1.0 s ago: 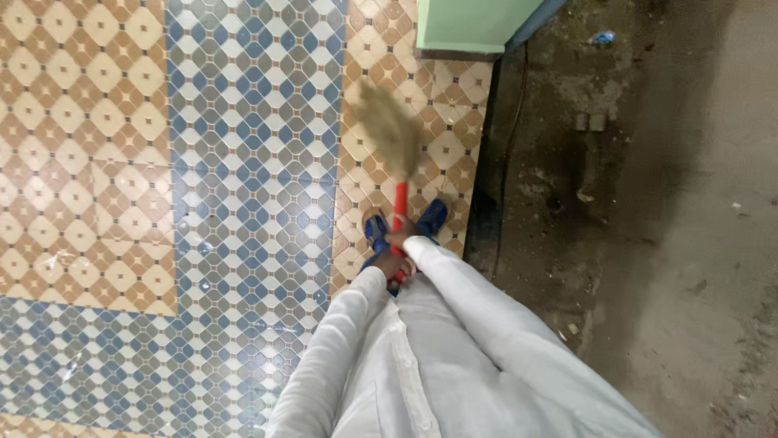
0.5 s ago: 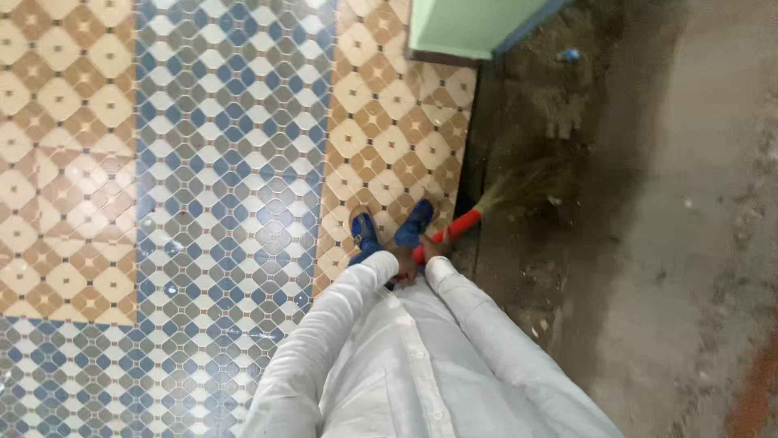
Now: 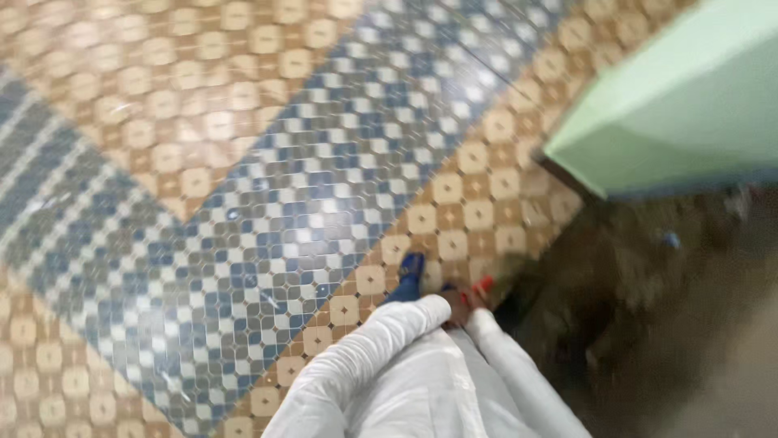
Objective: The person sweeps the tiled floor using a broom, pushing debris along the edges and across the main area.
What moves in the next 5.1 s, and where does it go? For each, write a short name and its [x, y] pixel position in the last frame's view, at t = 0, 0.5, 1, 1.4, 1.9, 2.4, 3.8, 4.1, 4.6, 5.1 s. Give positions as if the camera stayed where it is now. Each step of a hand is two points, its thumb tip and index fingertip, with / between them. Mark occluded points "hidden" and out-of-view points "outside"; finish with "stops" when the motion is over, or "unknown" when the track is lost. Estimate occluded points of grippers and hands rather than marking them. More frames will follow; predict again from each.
grass broom with red handle: [494, 279] [494, 285] [419, 296] [323, 340] [191, 399] [205, 336] [114, 266] [65, 305] [1, 299] outside
left hand: [475, 317]/[467, 316] [483, 308]/[468, 310] [438, 347]/[424, 343] [344, 384]/[331, 382] [256, 423]/[246, 429] [254, 397]/[241, 392] [142, 308]/[136, 305] [103, 316]/[102, 322] [62, 321]/[58, 330] outside/[5, 324]
right hand: [458, 282]/[465, 276] [439, 318]/[443, 309] [403, 345]/[404, 331] [382, 347]/[383, 331] [346, 341]/[346, 328] [251, 357]/[255, 345] [131, 315]/[146, 308] [101, 337]/[114, 329] [41, 332]/[49, 326] [33, 321]/[49, 314]

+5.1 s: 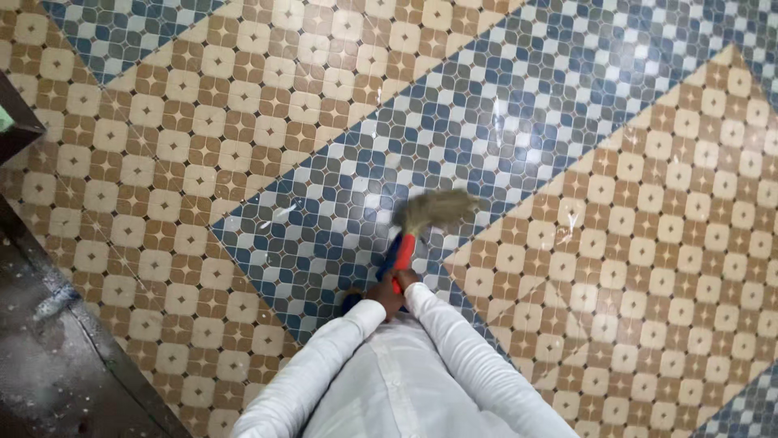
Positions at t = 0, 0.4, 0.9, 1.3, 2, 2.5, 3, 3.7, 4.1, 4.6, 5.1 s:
grass broom with red handle: [410, 231] [423, 167] [445, 168] [391, 86] [407, 42] outside outside outside outside outside outside
left hand: [407, 294]/[394, 270] [428, 259]/[412, 228] [430, 217]/[421, 204] [406, 148]/[392, 128] [298, 122]/[289, 122] [317, 76]/[309, 79] [317, 42]/[310, 46] outside outside outside outside
right hand: [388, 264]/[391, 267] [407, 224]/[408, 216] [415, 203]/[419, 197] [389, 134]/[392, 134] [400, 77]/[404, 79] [407, 12]/[411, 2] outside outside outside outside outside

